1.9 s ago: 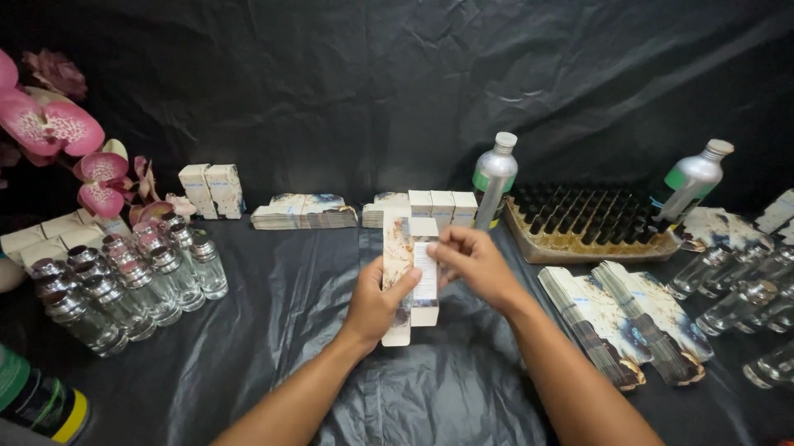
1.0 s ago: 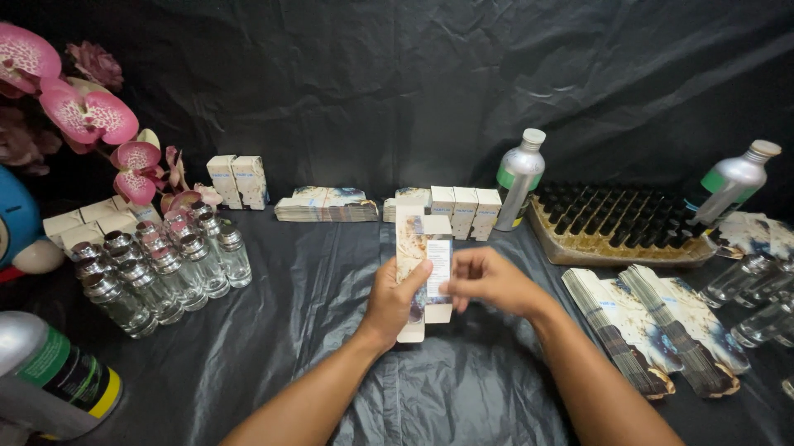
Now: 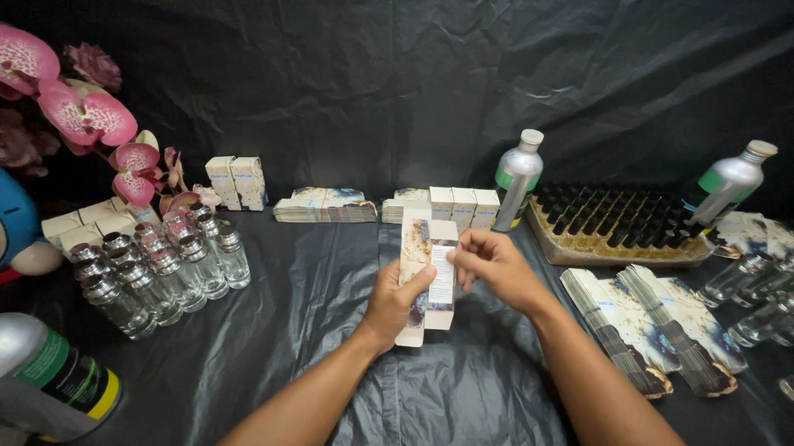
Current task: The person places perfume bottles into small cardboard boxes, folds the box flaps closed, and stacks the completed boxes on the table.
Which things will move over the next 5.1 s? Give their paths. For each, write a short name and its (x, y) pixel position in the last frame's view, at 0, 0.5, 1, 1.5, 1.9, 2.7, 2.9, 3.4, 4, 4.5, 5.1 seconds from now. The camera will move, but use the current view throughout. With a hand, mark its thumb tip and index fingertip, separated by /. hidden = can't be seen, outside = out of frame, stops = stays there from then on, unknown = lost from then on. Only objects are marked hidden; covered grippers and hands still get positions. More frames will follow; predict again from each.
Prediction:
small marbled cardboard perfume box: (426, 273) (427, 265) (444, 315) (427, 285) (419, 284) (423, 288) (428, 292) (424, 289) (420, 283) (429, 283) (443, 280)
left hand: (444, 264)/(436, 271) (356, 240)/(418, 241) (448, 310)/(452, 302) (439, 278)/(427, 273) (429, 264)/(419, 271) (434, 270)/(422, 279) (440, 272)/(427, 283) (436, 271)/(424, 278) (428, 266)/(420, 269) (448, 285)/(433, 252) (463, 305)/(432, 247)
right hand: (447, 258)/(452, 260) (452, 262)/(452, 252) (452, 288)/(450, 245) (448, 253)/(448, 259) (434, 302)/(441, 303) (442, 277)/(447, 284) (446, 260)/(452, 269) (441, 265)/(449, 276) (440, 287)/(441, 281) (443, 274)/(442, 268) (476, 201)/(460, 213)

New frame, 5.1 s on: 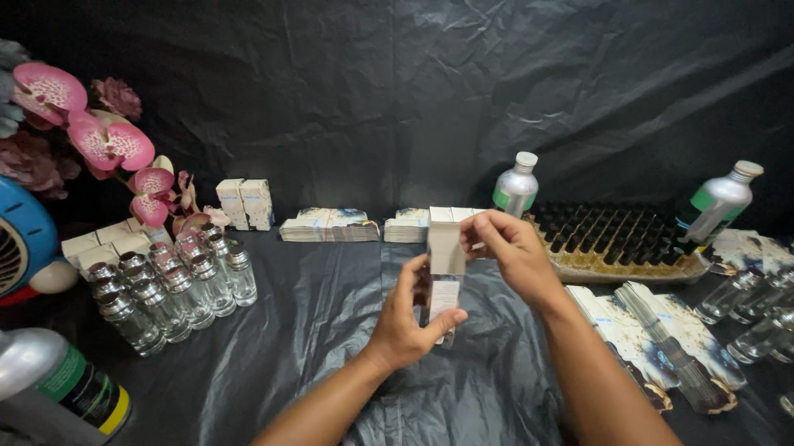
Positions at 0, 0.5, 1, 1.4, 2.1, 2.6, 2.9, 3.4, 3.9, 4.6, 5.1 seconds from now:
right hand: (475, 215)/(459, 227) (440, 224)/(449, 248) (460, 240)/(439, 237) (443, 237)/(444, 238) (448, 237)/(435, 232) (461, 248)/(426, 214) (443, 237)/(446, 222) (451, 239)/(441, 229) (454, 238)/(437, 227) (436, 236)/(435, 231) (442, 236)/(433, 232)

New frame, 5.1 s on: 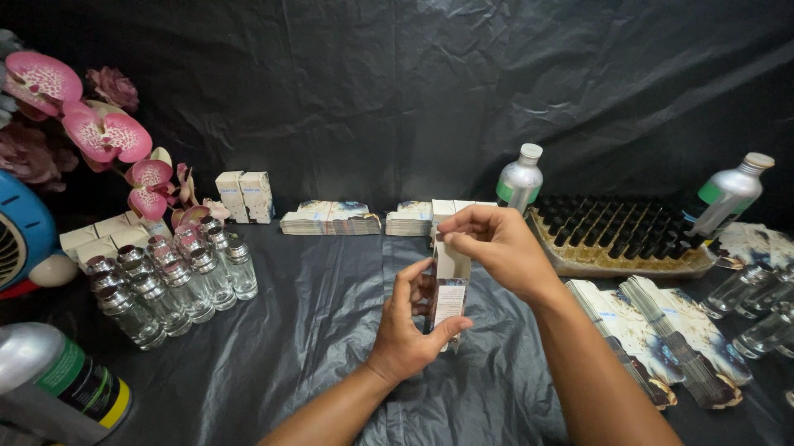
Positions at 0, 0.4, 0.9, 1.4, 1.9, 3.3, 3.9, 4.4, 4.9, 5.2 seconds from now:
small marbled cardboard perfume box: (449, 297) (449, 297) (448, 298) (440, 293) (441, 295) (444, 305) (438, 301) (437, 305) (427, 293) (444, 283)
left hand: (470, 323)/(432, 262) (470, 325)/(430, 259) (470, 324)/(434, 262) (460, 317)/(422, 255) (463, 321)/(426, 255) (462, 321)/(444, 278) (456, 312)/(422, 266) (451, 308)/(427, 255) (423, 279)/(393, 263) (434, 293)/(400, 254)
right hand: (447, 236)/(438, 232) (459, 240)/(439, 232) (454, 245)/(440, 232) (462, 247)/(465, 225) (457, 241)/(461, 231) (449, 256)/(434, 233) (443, 265)/(440, 266) (443, 269)/(442, 272) (445, 312)/(437, 258) (455, 292)/(449, 242)

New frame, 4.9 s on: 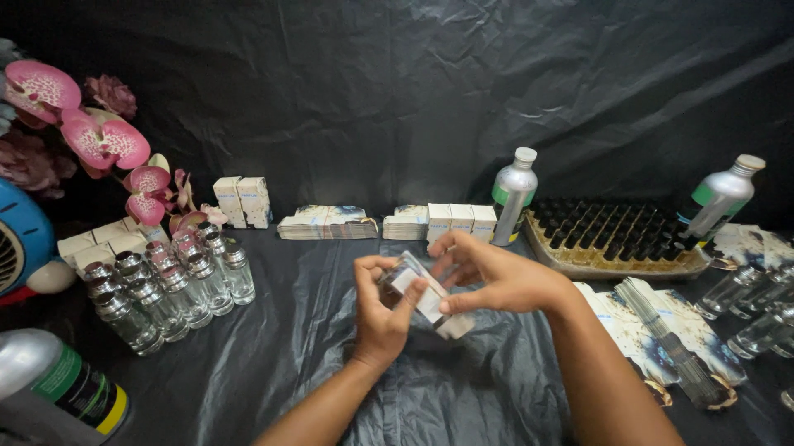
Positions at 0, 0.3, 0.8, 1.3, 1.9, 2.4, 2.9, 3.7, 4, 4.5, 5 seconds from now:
small marbled cardboard perfume box: (424, 295) (441, 286) (452, 296) (498, 297) (543, 288) (487, 292) (429, 299) stops
small perfume bottle with black cap: hidden hidden hidden hidden (626, 251) (602, 223) (441, 258) hidden hidden hidden hidden
left hand: (420, 281)/(391, 266) (431, 295)/(398, 257) (454, 323)/(440, 284) (502, 314)/(483, 291) (553, 303)/(537, 278) (495, 310)/(487, 278) (439, 313)/(429, 280) (440, 317)/(433, 285) (439, 317)/(431, 284) (437, 313)/(420, 268) (438, 314)/(441, 277)
right hand: (442, 314)/(434, 260) (452, 294)/(445, 244) (457, 308)/(445, 237) (564, 240)/(563, 233) (627, 253)/(620, 245) (611, 207)/(606, 200) (451, 241)/(446, 231) (437, 290)/(429, 258) (433, 271)/(429, 251) (446, 271)/(447, 254) (441, 271)/(435, 251)

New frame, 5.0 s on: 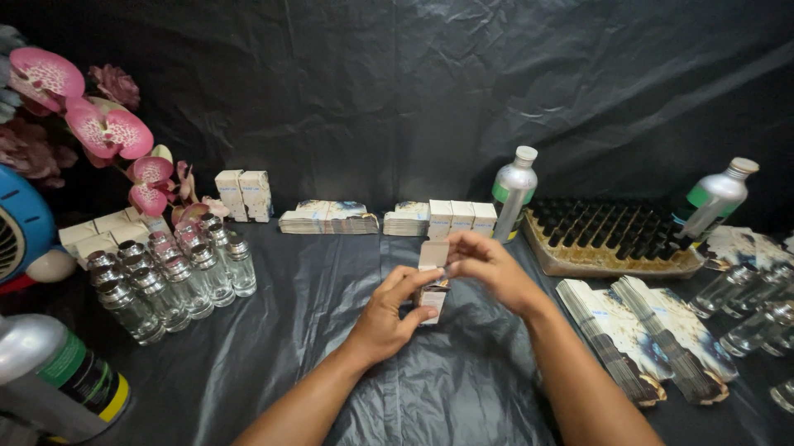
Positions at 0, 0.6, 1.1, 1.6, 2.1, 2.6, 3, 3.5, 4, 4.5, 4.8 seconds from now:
right hand: (441, 267)/(436, 247) (422, 256)/(420, 250) (424, 253)/(420, 250) (423, 252)/(418, 251) (428, 251)/(422, 248) (431, 252)/(423, 249) (434, 250)/(426, 246) (427, 252)/(421, 247) (424, 251)/(423, 247) (423, 255)/(424, 248) (437, 253)/(426, 245)

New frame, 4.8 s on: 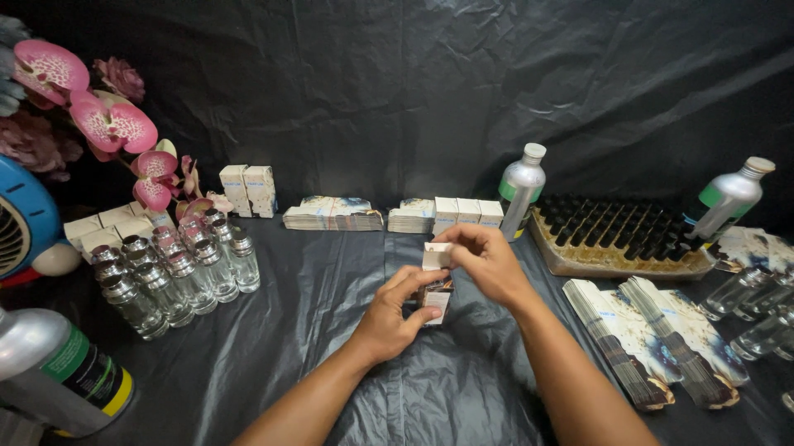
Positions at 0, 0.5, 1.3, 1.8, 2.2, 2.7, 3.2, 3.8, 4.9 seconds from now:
small marbled cardboard perfume box: (435, 299) (432, 296) (429, 295) (432, 289) (428, 281) (419, 220) (421, 217) (423, 216) (433, 219)
left hand: (442, 309)/(446, 274) (437, 306)/(428, 273) (437, 305)/(417, 273) (447, 318)/(418, 276) (435, 296)/(419, 264) (418, 229)/(418, 197) (423, 226)/(423, 195) (422, 227)/(422, 193) (582, 279)/(576, 272)
right hand: (442, 249)/(431, 240) (435, 268)/(433, 262) (435, 284)/(435, 277) (438, 296)/(436, 266) (450, 257)/(450, 252) (480, 235)/(461, 195) (474, 250)/(456, 202) (474, 252)/(455, 202) (614, 297)/(621, 291)

